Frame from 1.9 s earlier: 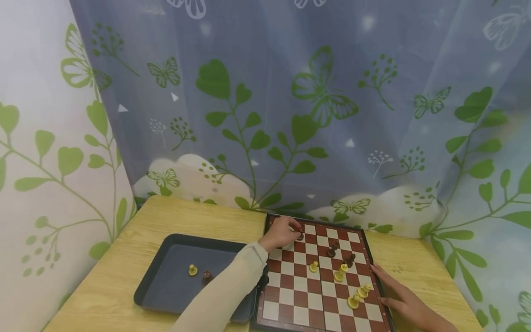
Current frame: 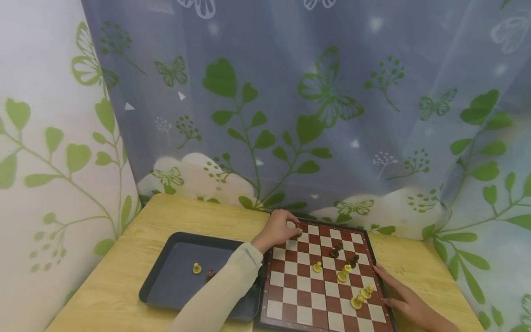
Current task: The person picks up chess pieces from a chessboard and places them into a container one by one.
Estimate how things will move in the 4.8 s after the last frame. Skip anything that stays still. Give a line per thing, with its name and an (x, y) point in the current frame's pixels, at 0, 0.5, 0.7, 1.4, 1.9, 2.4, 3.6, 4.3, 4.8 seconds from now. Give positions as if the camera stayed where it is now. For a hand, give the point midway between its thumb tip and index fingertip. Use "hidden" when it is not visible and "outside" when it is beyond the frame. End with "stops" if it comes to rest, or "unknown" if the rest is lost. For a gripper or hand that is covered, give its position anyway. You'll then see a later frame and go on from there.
small dark brown chess piece: (297, 231) (279, 228) (276, 227) (269, 234) (258, 242) (254, 252) (238, 268) (229, 270) (227, 269)
left hand: (300, 224) (284, 224) (281, 224) (271, 229) (261, 237) (257, 245) (242, 260) (233, 262) (233, 263)

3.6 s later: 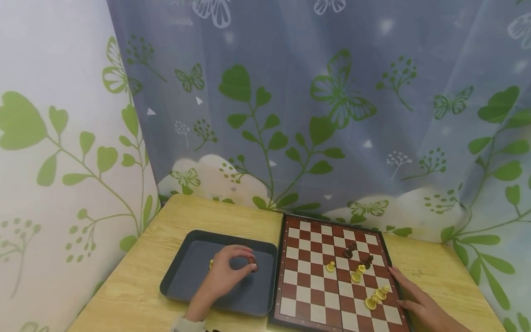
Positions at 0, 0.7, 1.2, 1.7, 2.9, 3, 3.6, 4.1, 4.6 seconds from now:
small dark brown chess piece: (252, 265) (244, 267) (241, 266) (239, 264) (268, 281) stops
left hand: (256, 257) (248, 260) (247, 261) (245, 260) (252, 255) (256, 255) (280, 254) (305, 251) (318, 252)

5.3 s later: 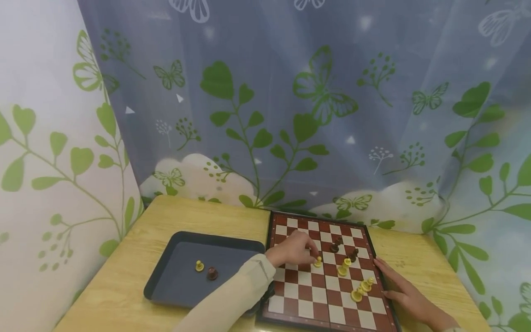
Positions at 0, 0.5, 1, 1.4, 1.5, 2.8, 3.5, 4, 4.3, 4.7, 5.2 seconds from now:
yellow chess pawn: (318, 262) (318, 261) (320, 253) (319, 253) (316, 253) (260, 255) (234, 266) (222, 276) (218, 279) stops
left hand: (315, 254) (317, 257) (320, 248) (317, 248) (315, 248) (263, 250) (237, 261) (226, 269) stops

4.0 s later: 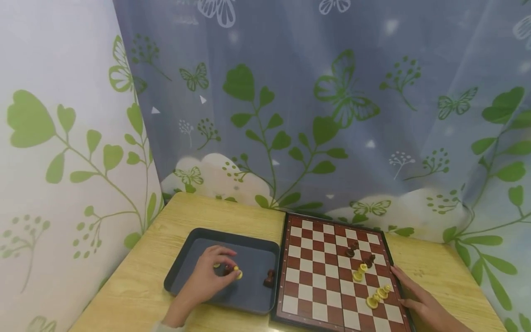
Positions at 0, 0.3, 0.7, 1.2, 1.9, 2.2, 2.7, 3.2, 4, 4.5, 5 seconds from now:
yellow chess pawn: (238, 273) (234, 276) (233, 277) (233, 273) (231, 283) stops
left hand: (242, 267) (238, 270) (237, 270) (238, 267) (238, 266) (239, 266) (241, 267) (241, 264) (278, 249) (311, 239) (338, 240)

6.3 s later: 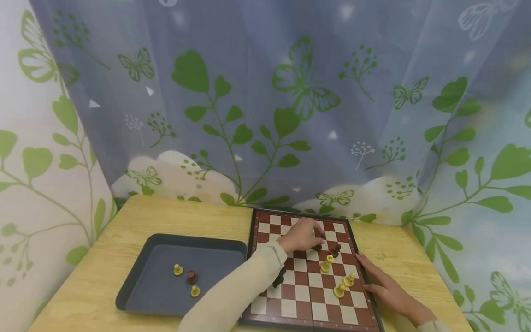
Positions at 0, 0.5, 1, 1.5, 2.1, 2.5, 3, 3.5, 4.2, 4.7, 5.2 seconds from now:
tall dark brown chess piece: (319, 242) (321, 235) (310, 242) (285, 249) (238, 257) (219, 261) (202, 273) (195, 275) (201, 278) (204, 280) (205, 281)
left hand: (322, 234) (324, 226) (312, 233) (288, 240) (242, 248) (224, 251) (208, 262) (200, 264) (209, 268) (214, 270) (215, 270)

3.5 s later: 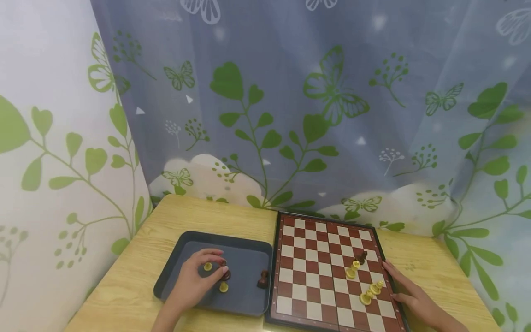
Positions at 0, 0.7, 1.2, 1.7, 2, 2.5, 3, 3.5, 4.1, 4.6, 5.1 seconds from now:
left hand: (230, 261) (237, 266) (241, 268) (243, 268) (247, 265) (278, 258) (314, 253) (349, 252) (353, 260) stops

